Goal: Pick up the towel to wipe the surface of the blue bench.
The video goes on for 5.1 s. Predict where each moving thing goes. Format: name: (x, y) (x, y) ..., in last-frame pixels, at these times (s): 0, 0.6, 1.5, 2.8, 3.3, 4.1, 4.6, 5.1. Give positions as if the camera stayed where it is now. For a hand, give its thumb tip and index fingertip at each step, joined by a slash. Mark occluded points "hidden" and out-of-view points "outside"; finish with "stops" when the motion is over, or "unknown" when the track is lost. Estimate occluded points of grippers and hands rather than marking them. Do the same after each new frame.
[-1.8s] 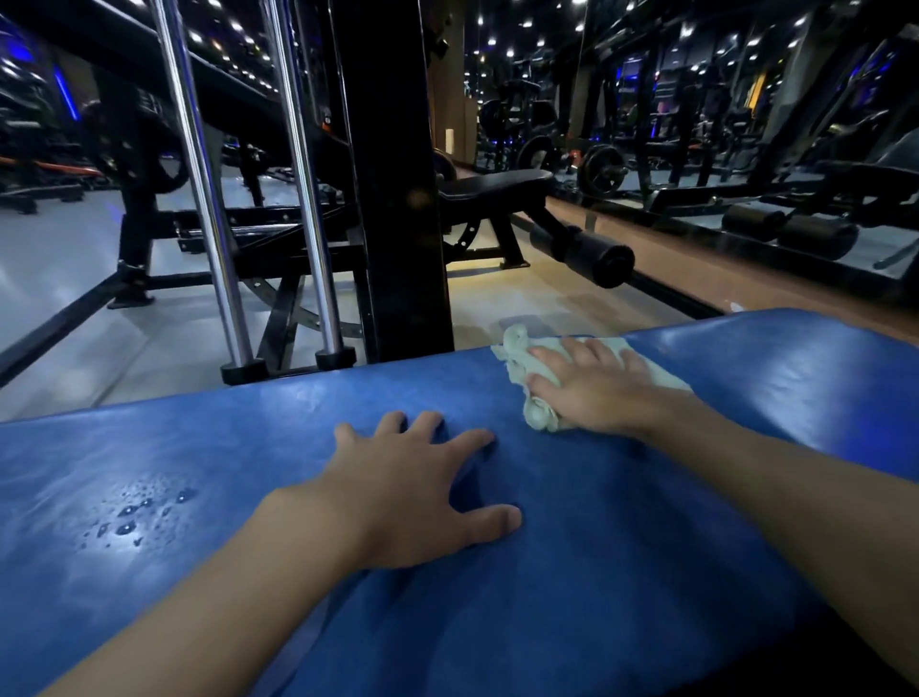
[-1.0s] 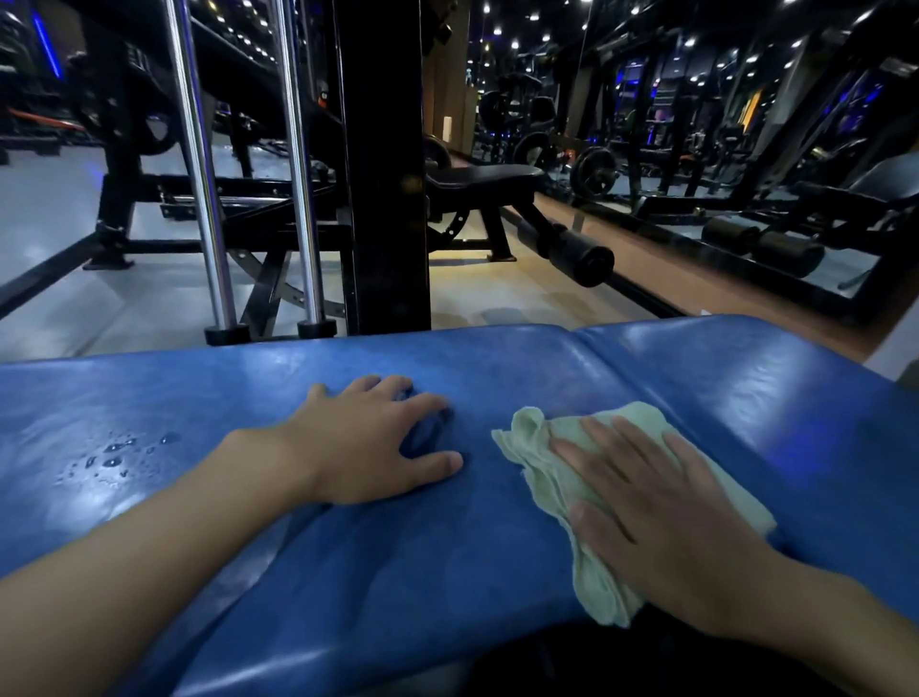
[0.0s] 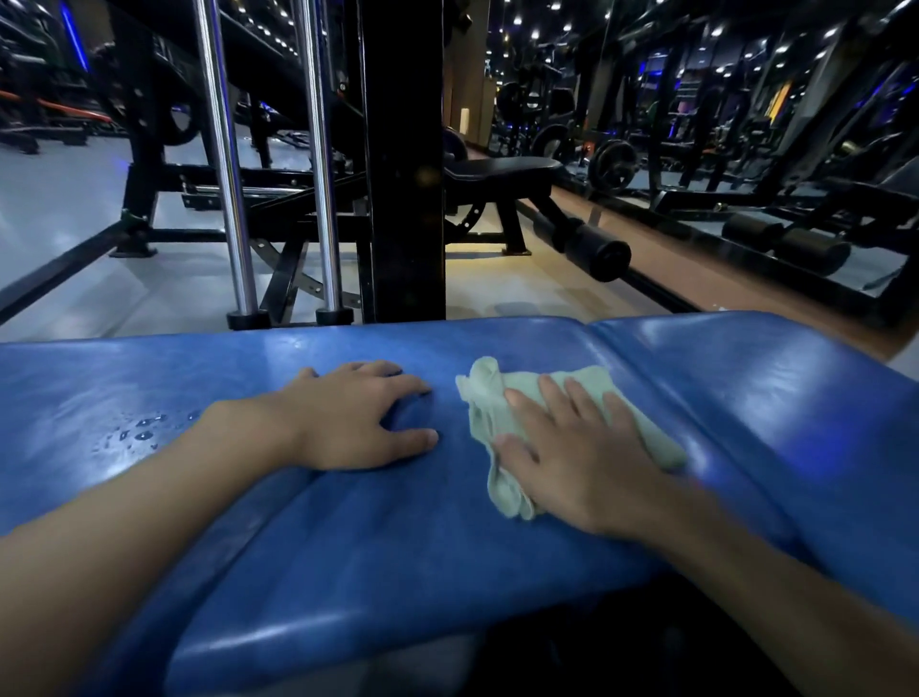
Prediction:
light green folded towel: (563, 434) (571, 464) (495, 409) (463, 411) (454, 440) (454, 497) (417, 370) (409, 429)
left hand: (440, 434)/(433, 385) (644, 490)/(599, 443) (548, 423)/(546, 376) (528, 420)/(514, 372) (526, 451)/(510, 393) (541, 525)/(516, 429) (468, 381)/(458, 342) (482, 439)/(462, 383)
right hand: (504, 434)/(503, 387) (660, 428)/(647, 422) (601, 396)/(580, 374) (577, 423)/(566, 382) (554, 428)/(538, 390) (555, 429)/(538, 392) (539, 425)/(522, 387) (540, 427)/(520, 388)

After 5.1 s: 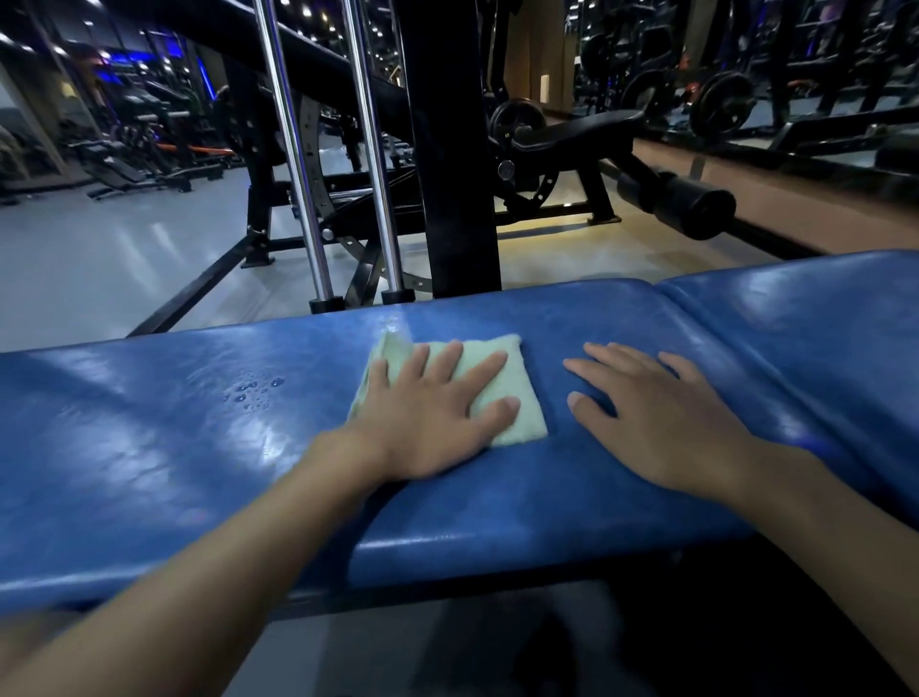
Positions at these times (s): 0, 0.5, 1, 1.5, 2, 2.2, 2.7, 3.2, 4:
light green folded towel: (448, 391) (435, 382) (430, 348) (419, 430) (412, 327) (402, 409) (379, 464) (322, 395) (360, 436)
left hand: (513, 398)/(502, 348) (491, 391)/(487, 344) (481, 354)/(472, 321) (486, 440)/(481, 377) (458, 334)/(452, 304) (462, 421)/(459, 365) (420, 522)/(439, 452) (318, 266)/(318, 288) (427, 446)/(426, 390)
right hand: (575, 386)/(561, 350) (542, 397)/(534, 358) (545, 396)/(533, 355) (532, 391)/(523, 351) (533, 394)/(520, 355) (532, 395)/(520, 356) (531, 395)/(523, 357) (529, 393)/(523, 356) (487, 385)/(479, 343)

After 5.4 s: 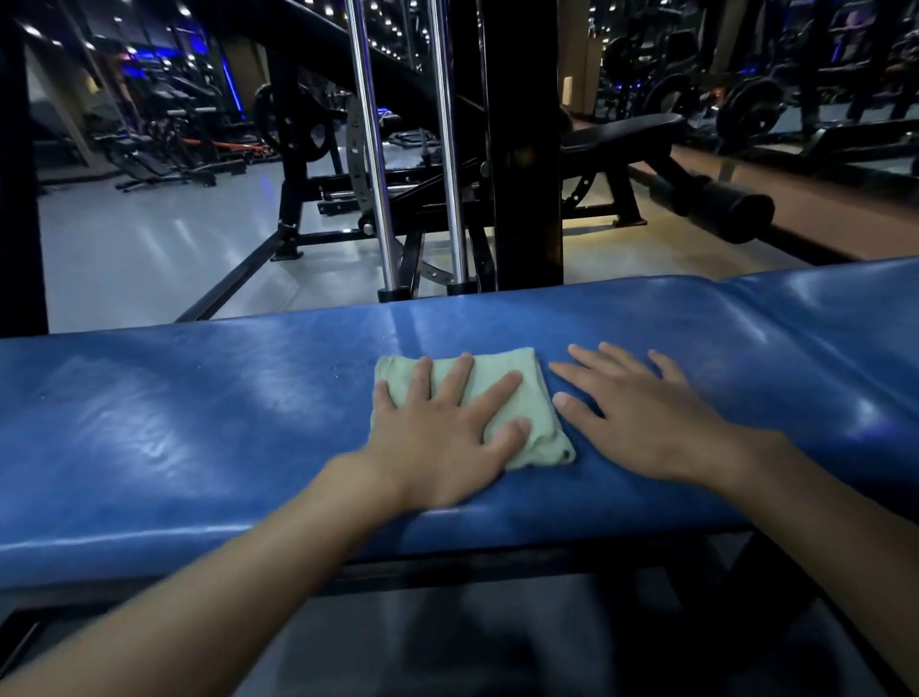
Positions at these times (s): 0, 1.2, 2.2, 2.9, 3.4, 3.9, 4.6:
light green folded towel: (467, 411) (446, 379) (418, 431) (406, 358) (393, 399) (387, 330) (362, 395)
left hand: (521, 419)/(514, 367) (485, 388)/(489, 348) (485, 434)/(470, 379) (452, 363)/(447, 327) (448, 405)/(444, 359) (429, 333)/(424, 306) (413, 399)/(414, 354)
right hand: (558, 391)/(549, 355) (535, 391)/(528, 354) (521, 391)/(515, 356) (523, 392)/(513, 357) (494, 398)/(490, 361) (495, 393)/(489, 360) (467, 403)/(466, 365)

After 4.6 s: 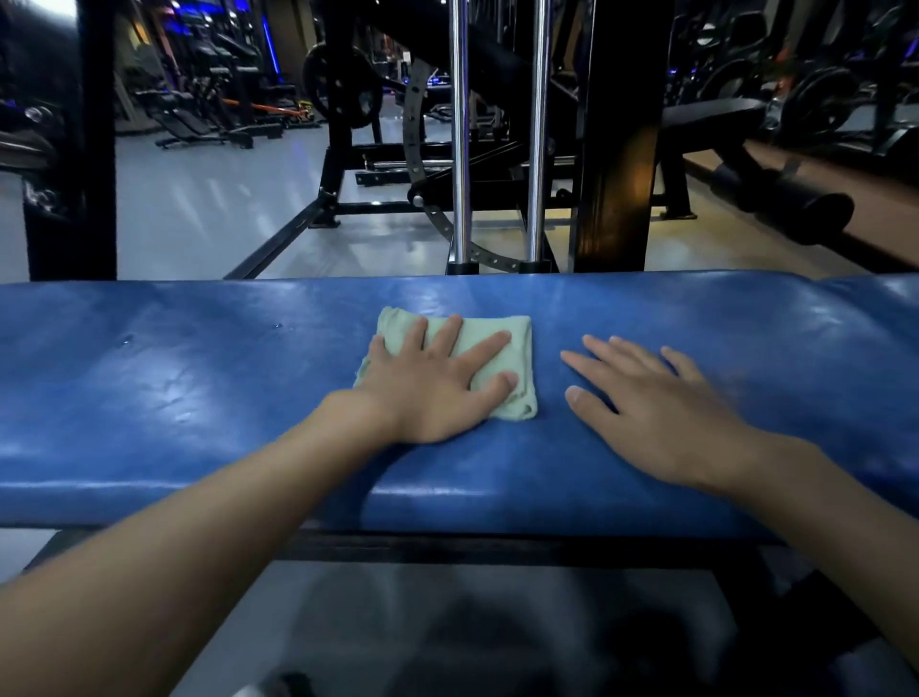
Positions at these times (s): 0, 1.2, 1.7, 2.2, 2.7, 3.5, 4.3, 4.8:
light green folded towel: (451, 365) (414, 364) (416, 305) (388, 404) (403, 290) (373, 381) (347, 376) (351, 335)
left hand: (507, 374)/(503, 328) (469, 371)/(468, 328) (461, 311)/(456, 284) (452, 415)/(456, 355) (445, 288)/(439, 266) (431, 386)/(433, 338) (395, 387)/(409, 340) (394, 342)/(400, 307)
right hand: (571, 383)/(560, 344) (521, 381)/(521, 345) (523, 380)/(521, 343) (505, 357)/(506, 327) (494, 367)/(490, 333) (469, 363)/(468, 330) (470, 364)/(472, 331) (429, 362)/(435, 331)

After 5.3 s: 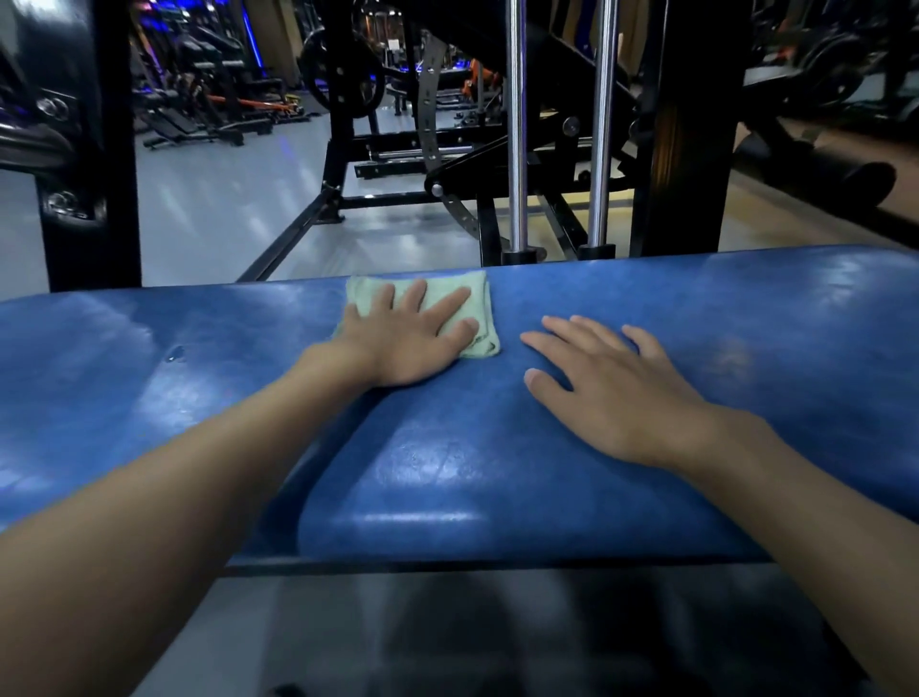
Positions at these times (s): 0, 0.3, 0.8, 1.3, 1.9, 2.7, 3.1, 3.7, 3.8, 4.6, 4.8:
light green folded towel: (419, 316) (404, 440) (411, 294) (384, 387) (384, 303) (330, 426) (356, 289) (281, 428) (255, 459) (313, 328) (223, 438)
left hand: (469, 321)/(463, 287) (477, 466)/(480, 376) (452, 295)/(448, 266) (453, 400)/(452, 340) (425, 303)/(422, 274) (393, 436)/(408, 365) (398, 291)/(396, 263) (338, 446)/(371, 366) (313, 481)/(353, 385) (356, 332)/(364, 297) (277, 460)/(321, 378)
right hand: (531, 366)/(522, 326) (530, 366)/(524, 328) (519, 363)/(508, 325) (520, 362)/(510, 323) (486, 364)/(480, 324) (476, 356)/(474, 316) (450, 367)/(451, 324) (451, 363)/(454, 325) (444, 348)/(444, 311) (426, 359)/(428, 321) (424, 360)/(429, 324)

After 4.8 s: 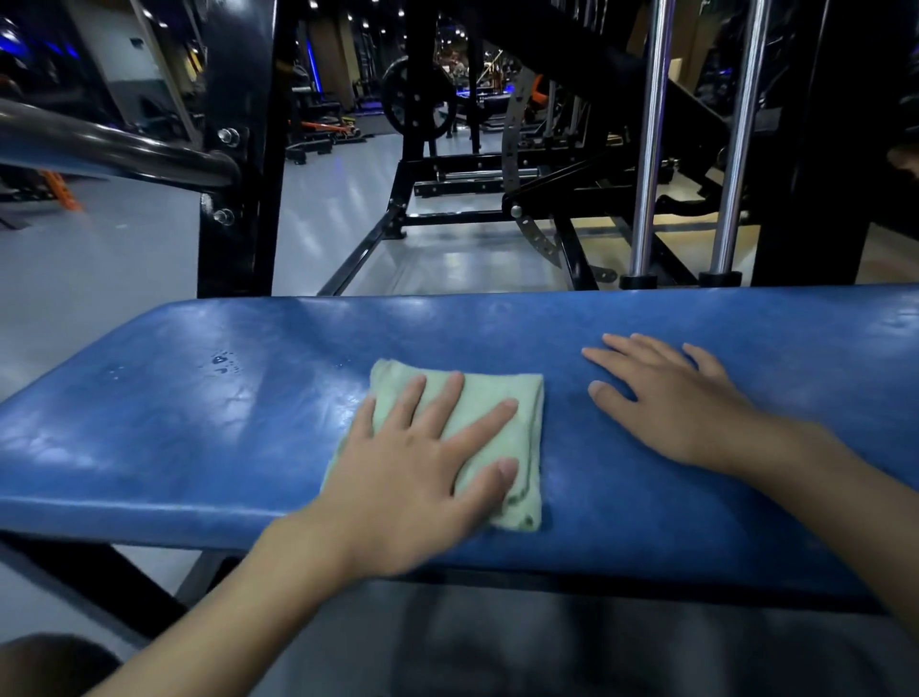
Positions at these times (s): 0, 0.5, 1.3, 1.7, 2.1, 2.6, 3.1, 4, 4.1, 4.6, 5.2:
light green folded towel: (442, 443) (446, 336) (397, 458) (418, 317) (395, 378) (376, 387) (393, 328) (376, 308) (372, 312) (273, 446) (349, 311)
left hand: (507, 467)/(520, 392) (487, 342)/(488, 312) (453, 477)/(470, 402) (455, 319)/(456, 293) (440, 390)/(454, 345) (420, 396)/(433, 351) (432, 333)/(437, 305) (410, 308)/(414, 286) (407, 314)/(411, 290) (315, 467)/(352, 397) (384, 316)/(388, 291)
right hand: (594, 379)/(583, 344) (555, 382)/(548, 346) (540, 373)/(537, 339) (513, 392)/(508, 352) (511, 391)/(508, 351) (478, 391)/(481, 352) (479, 389)/(479, 352) (453, 376)/(457, 342) (455, 377)/(457, 343) (433, 366)/(441, 331) (419, 376)/(427, 341)

